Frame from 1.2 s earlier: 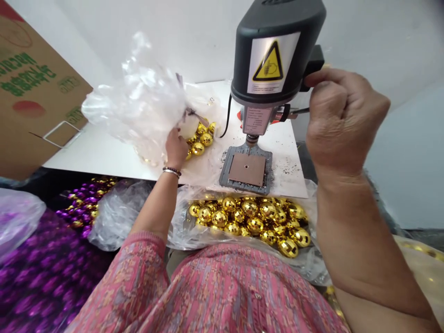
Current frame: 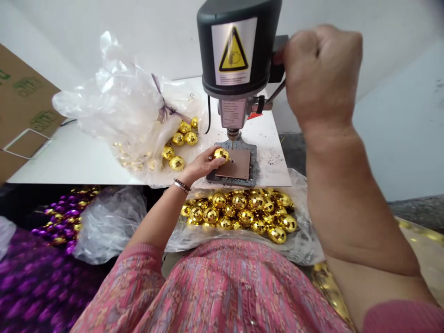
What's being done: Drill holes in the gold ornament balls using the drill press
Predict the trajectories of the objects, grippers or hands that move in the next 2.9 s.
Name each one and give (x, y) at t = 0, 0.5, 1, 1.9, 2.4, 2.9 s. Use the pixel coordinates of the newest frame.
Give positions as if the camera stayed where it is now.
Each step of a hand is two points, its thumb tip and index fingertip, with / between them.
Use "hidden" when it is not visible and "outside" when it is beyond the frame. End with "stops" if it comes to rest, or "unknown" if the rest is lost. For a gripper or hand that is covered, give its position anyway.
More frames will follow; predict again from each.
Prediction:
gold ornament ball: (221, 155) (228, 155) (233, 156) (235, 156) (226, 159) hidden
drill press lever with red grip: hidden hidden (278, 91) (272, 122) (277, 104) (282, 84)
left hand: (225, 159)/(223, 149) (231, 164)/(230, 154) (235, 166)/(236, 154) (237, 166)/(235, 158) (231, 168)/(228, 159) (236, 184)/(238, 171)

